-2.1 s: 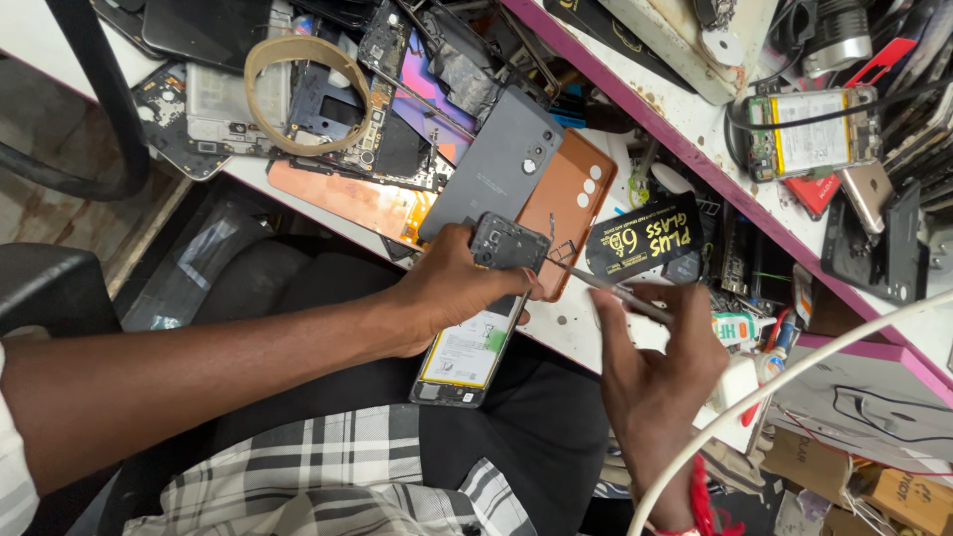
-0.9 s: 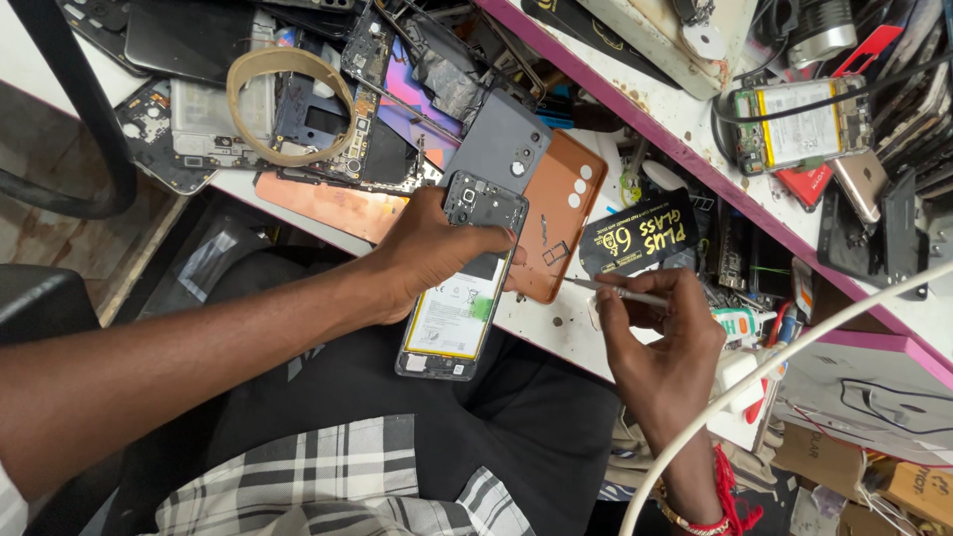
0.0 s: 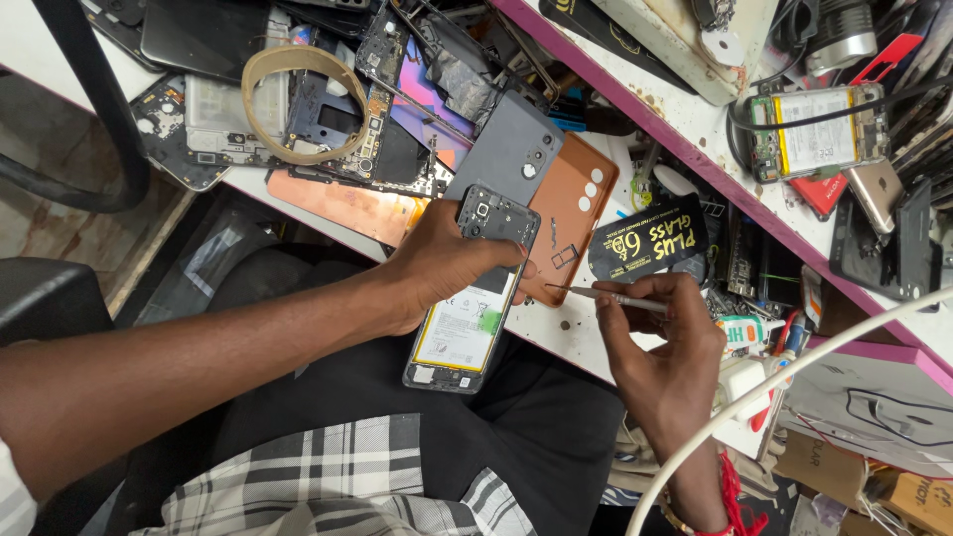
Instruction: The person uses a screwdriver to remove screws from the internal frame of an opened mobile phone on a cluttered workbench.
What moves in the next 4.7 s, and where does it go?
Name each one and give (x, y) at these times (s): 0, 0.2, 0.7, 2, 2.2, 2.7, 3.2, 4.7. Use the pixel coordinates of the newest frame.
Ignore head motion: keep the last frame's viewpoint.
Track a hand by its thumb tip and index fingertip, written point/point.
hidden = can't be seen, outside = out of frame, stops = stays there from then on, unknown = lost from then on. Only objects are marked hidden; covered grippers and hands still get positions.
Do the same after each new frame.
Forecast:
opened phone with exposed battery: (471, 292) (472, 296) (484, 319) (479, 321) stops
silver precision screwdriver with pink cap: (616, 298) (635, 296) (647, 282) (640, 282) (641, 284) (638, 286) stops
left hand: (524, 264)/(519, 241) (527, 262)/(521, 239) (542, 292)/(550, 282) (546, 278)/(549, 280) (543, 278)/(545, 274) (538, 284)/(546, 282) (539, 284)/(546, 280) (547, 287)/(532, 275)
right hand: (605, 299)/(630, 294) (634, 295)/(660, 288) (658, 289)/(670, 282) (645, 289)/(665, 276) (644, 290)/(667, 275) (638, 293)/(662, 276) stops

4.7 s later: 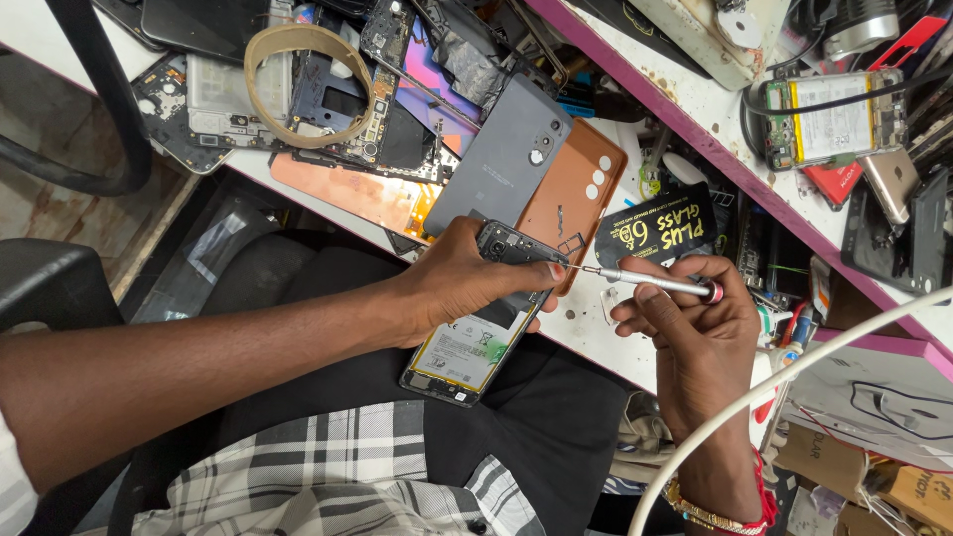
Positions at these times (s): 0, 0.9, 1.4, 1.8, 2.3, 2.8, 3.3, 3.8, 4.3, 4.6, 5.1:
opened phone with exposed battery: (484, 314) (478, 313) (473, 313) (473, 309) (469, 312) (468, 314) (461, 307) (462, 308) (483, 306) stops
silver precision screwdriver with pink cap: (646, 280) (649, 292) (620, 311) (620, 302) (617, 302) (614, 307) (628, 288) (620, 283) (645, 297) (638, 294) (632, 294)
left hand: (558, 280)/(542, 267) (548, 277)/(540, 272) (542, 279)/(539, 285) (543, 277)/(534, 275) (538, 279)/(531, 281) (539, 278)/(544, 281) (522, 261)/(520, 255) (522, 262)/(522, 257) (535, 230)/(538, 241) (539, 233)/(549, 245) (542, 237)/(547, 242)
right hand: (649, 286)/(673, 270) (644, 292)/(676, 293) (601, 316)/(633, 315) (608, 304)/(642, 299) (594, 303)/(627, 282) (582, 299)/(607, 297) (618, 279)/(641, 273) (599, 278)/(622, 267) (644, 291)/(674, 275) (640, 288)/(664, 273) (631, 288)/(655, 273)

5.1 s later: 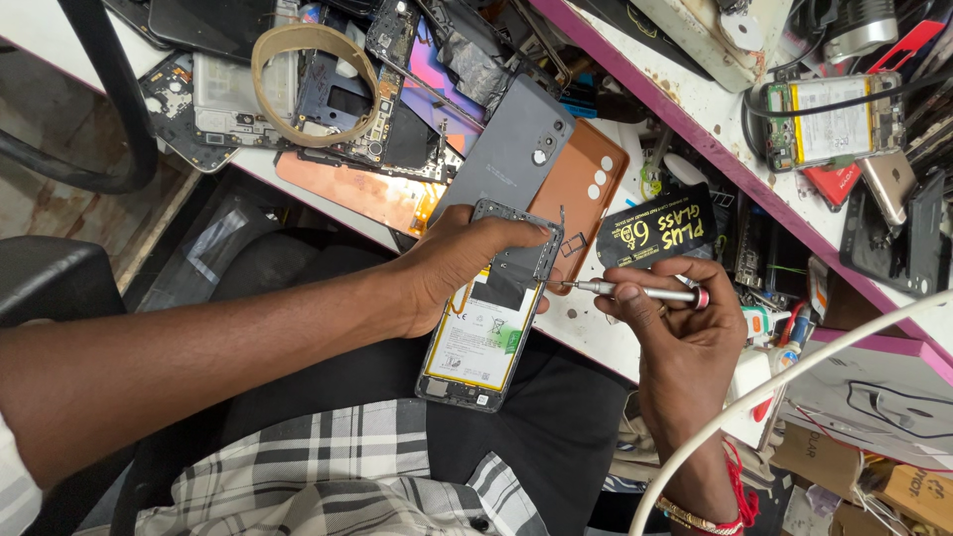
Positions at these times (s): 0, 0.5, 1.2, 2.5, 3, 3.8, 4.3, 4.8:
silver precision screwdriver with pink cap: (631, 290) (631, 289) (633, 287) (627, 319) (621, 321) (609, 322) (609, 310) (600, 319)
left hand: (543, 232)/(547, 237) (544, 232)/(550, 238) (545, 235)/(550, 238) (548, 285)/(547, 260) (549, 284)/(547, 256) (548, 288)/(543, 259) (542, 289)/(535, 267) (538, 291)/(524, 257)
right hand: (630, 283)/(655, 269) (632, 282)/(654, 268) (634, 280)/(655, 267) (609, 313)/(652, 305) (602, 314)/(647, 306) (580, 314)/(619, 309) (571, 318)/(618, 298) (573, 318)/(603, 306)

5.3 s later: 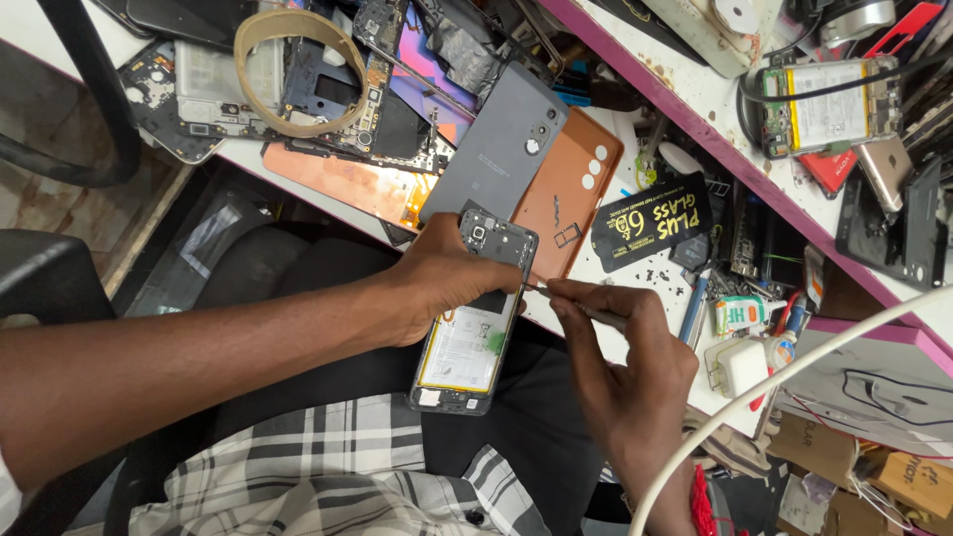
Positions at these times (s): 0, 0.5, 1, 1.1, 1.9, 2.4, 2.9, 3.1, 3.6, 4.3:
silver precision screwdriver with pink cap: (593, 313) (600, 252) (613, 248) (634, 253) (573, 279) (572, 278) (583, 282) (579, 292) (576, 318) (576, 318)
left hand: (528, 286)/(515, 247) (527, 271)/(521, 252) (531, 270)/(526, 253) (521, 256)/(524, 251) (517, 228)/(533, 252) (514, 227)/(533, 251) (511, 231)/(524, 248) (511, 229)/(511, 248) (515, 232)/(500, 270) (512, 241)/(506, 269)
right hand: (565, 309)/(594, 302) (611, 259)/(610, 253) (625, 254)/(628, 244) (642, 259)/(657, 246) (600, 281)/(602, 266) (593, 280)/(598, 265) (594, 281)/(605, 267) (585, 292)/(602, 285) (554, 307)/(576, 301) (541, 311)/(582, 292)

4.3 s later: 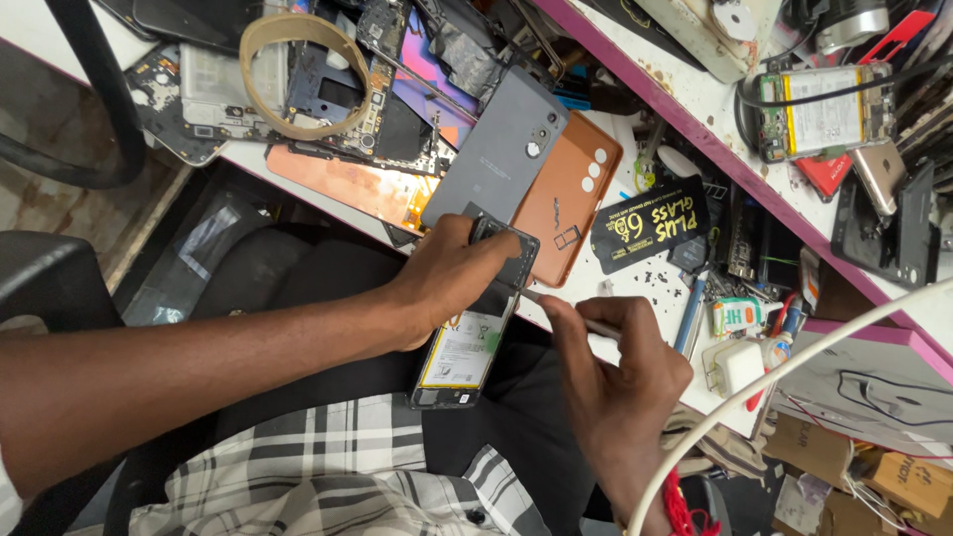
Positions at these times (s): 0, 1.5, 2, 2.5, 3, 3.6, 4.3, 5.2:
opened phone with exposed battery: (474, 311) (474, 307) (487, 321) (487, 329) (485, 333) (481, 333) (472, 337) (471, 338)
silver precision screwdriver with pink cap: (578, 319) (625, 274) (628, 275) (606, 279) (592, 279) (585, 278) (578, 308) (579, 309)
left hand: (515, 241)/(508, 270) (507, 228)/(518, 249) (524, 213)/(562, 259) (526, 210)/(565, 264) (526, 206)/(557, 259) (524, 212)/(554, 262) (504, 205)/(534, 252) (496, 236)/(509, 257)
right hand: (544, 311)/(584, 293) (624, 270)/(642, 269) (638, 274)/(648, 267) (619, 280)/(627, 272) (603, 280)/(611, 272) (594, 278)/(603, 270) (560, 308)/(583, 306) (553, 321)/(593, 303)

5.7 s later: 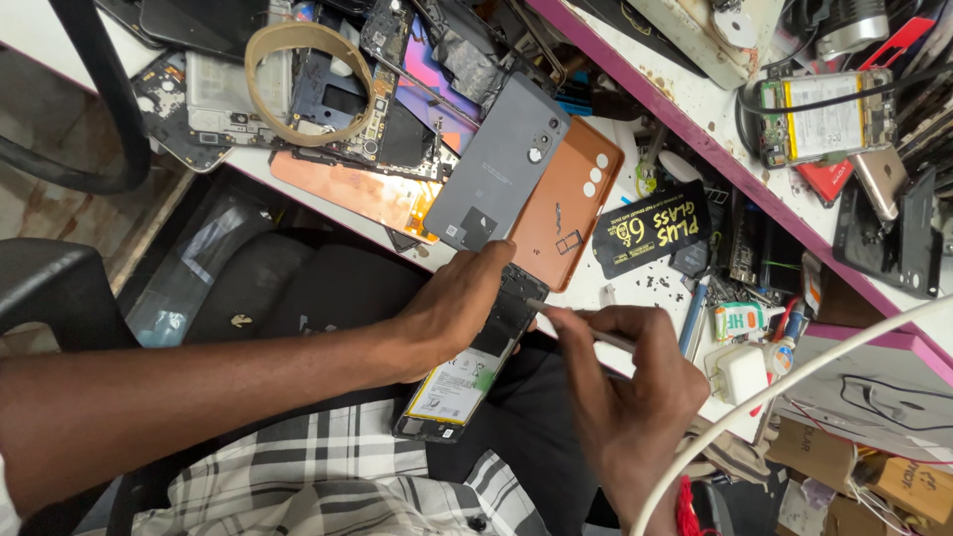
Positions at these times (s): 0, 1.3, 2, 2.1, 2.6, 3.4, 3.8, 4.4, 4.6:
opened phone with exposed battery: (471, 347) (466, 347) (481, 361) (480, 361) (480, 360) (508, 345) (512, 338) stops
silver precision screwdriver with pink cap: (584, 326) (587, 272) (584, 291) (581, 291) (578, 291) (600, 280) (617, 283) (625, 284) (626, 281)
left hand: (500, 245)/(516, 278) (480, 238)/(506, 284) (507, 237)/(557, 293) (508, 236)/(556, 289) (505, 237)/(553, 291) (532, 261)/(539, 280) (531, 264)/(546, 284) (535, 260)/(552, 276) (535, 257)/(549, 275)
right hand: (558, 322)/(593, 309) (598, 273)/(601, 264) (605, 291)/(607, 281) (599, 291)/(601, 281) (588, 289)/(592, 279) (609, 279)/(619, 273) (630, 284)/(641, 275) (645, 286)/(655, 279) (648, 283)/(656, 277)

